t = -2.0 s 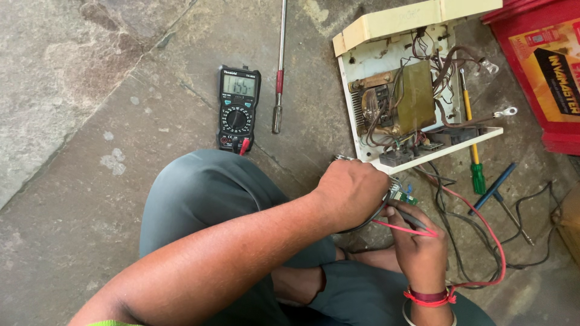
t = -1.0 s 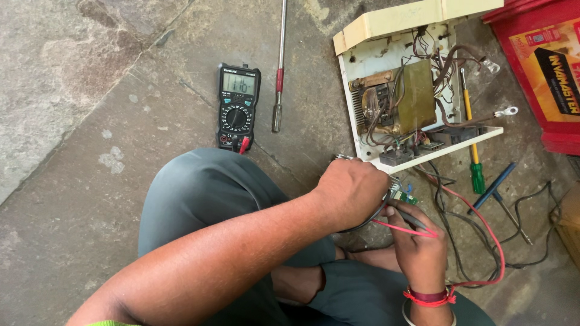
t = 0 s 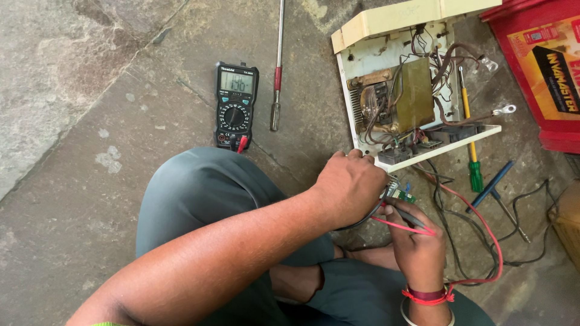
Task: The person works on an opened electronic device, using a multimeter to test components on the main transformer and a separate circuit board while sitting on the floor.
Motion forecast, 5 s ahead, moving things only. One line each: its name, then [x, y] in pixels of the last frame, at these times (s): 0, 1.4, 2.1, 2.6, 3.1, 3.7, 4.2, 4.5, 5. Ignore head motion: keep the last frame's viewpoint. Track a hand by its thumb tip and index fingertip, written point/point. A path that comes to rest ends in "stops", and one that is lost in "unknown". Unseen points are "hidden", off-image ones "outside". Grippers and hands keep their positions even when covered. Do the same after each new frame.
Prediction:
left hand: [376, 197]/[371, 189] [375, 196]/[370, 188] [379, 201]/[371, 189] [383, 205]/[371, 187] [377, 199]/[372, 183] [384, 209]/[372, 186] [379, 201]/[372, 186] [379, 204]/[371, 187] [376, 198]/[373, 185]

